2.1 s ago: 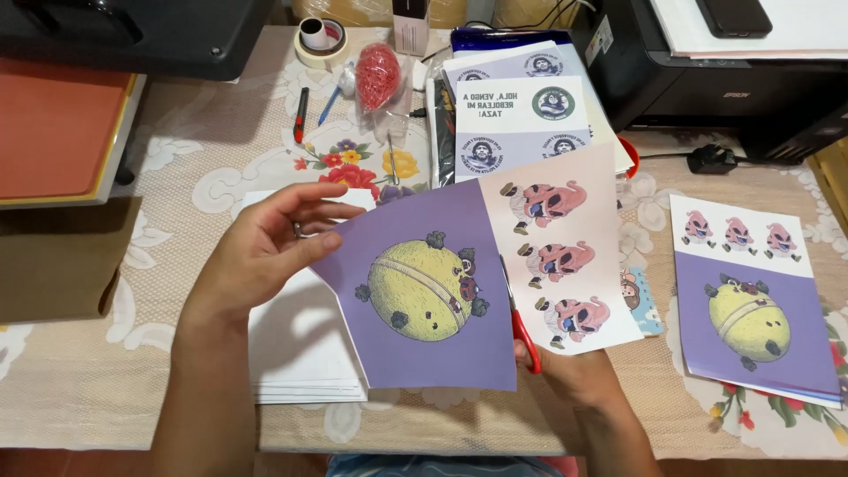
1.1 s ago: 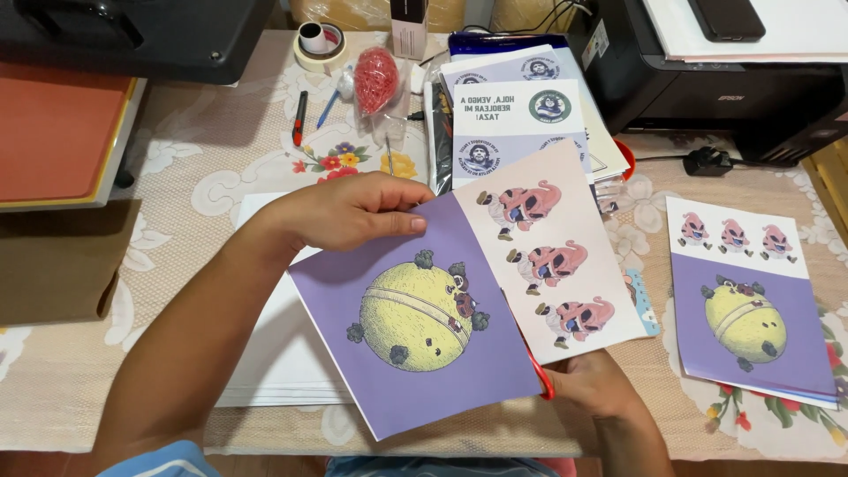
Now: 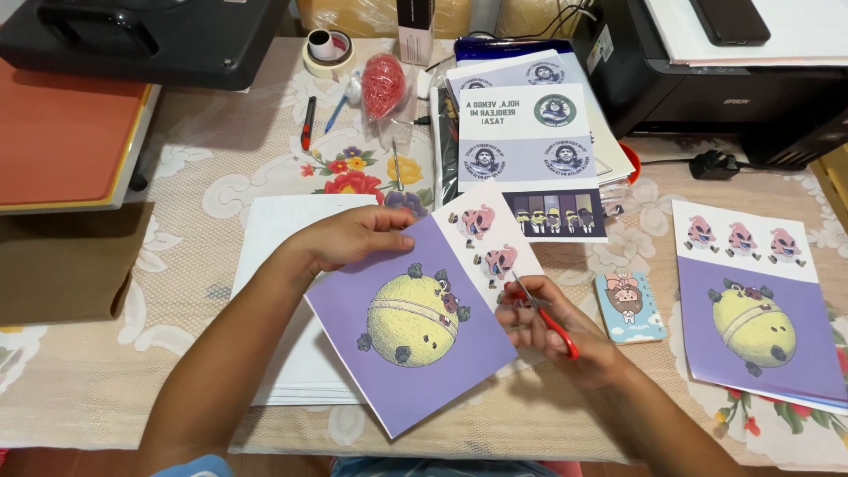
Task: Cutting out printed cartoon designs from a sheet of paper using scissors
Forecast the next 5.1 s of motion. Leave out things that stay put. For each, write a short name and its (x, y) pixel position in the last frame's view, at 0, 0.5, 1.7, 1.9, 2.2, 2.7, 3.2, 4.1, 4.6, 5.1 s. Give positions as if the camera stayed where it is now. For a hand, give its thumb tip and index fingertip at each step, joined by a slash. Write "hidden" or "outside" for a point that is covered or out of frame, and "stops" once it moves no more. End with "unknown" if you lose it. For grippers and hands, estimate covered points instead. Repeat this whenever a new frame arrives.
purple and white cartoon-printed sheet: (432, 299) (430, 301) (456, 307) stops
red-handled scissors: (541, 315) (522, 336) (523, 338) (526, 337) (525, 335) (522, 333) stops
left hand: (415, 243)/(430, 242) (415, 255)/(428, 254) (452, 250)/(460, 253) (452, 244)/(458, 250) (458, 245)/(459, 249) (454, 248)/(467, 238) (452, 248)/(468, 226) stops
right hand: (554, 343)/(514, 291) (535, 360)/(487, 333) (536, 374)/(491, 348) (540, 373)/(496, 346) (537, 371)/(489, 339) (529, 370)/(493, 340) (530, 368)/(502, 352) (526, 366)/(502, 345) stops

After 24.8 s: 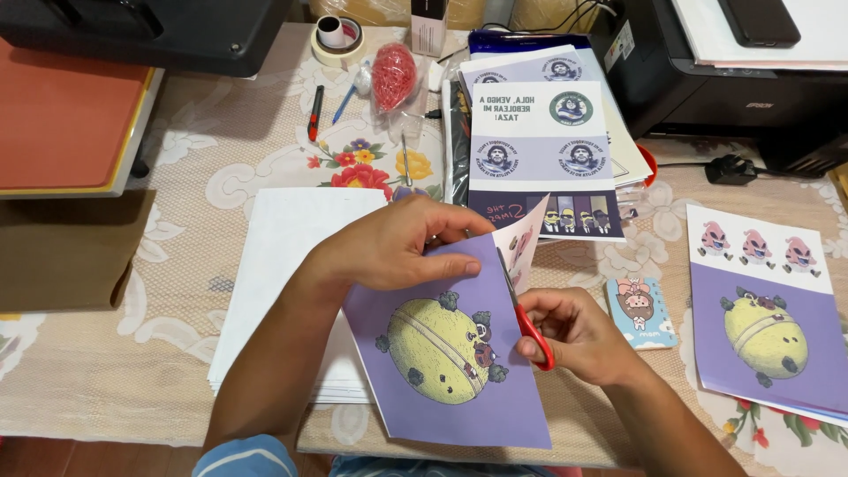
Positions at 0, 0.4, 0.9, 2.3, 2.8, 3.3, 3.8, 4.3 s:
left hand: (478, 266)/(503, 250) (476, 268)/(501, 252) (478, 269)/(502, 251) (477, 269)/(500, 253) (476, 265)/(503, 243) (473, 269)/(510, 230) stops

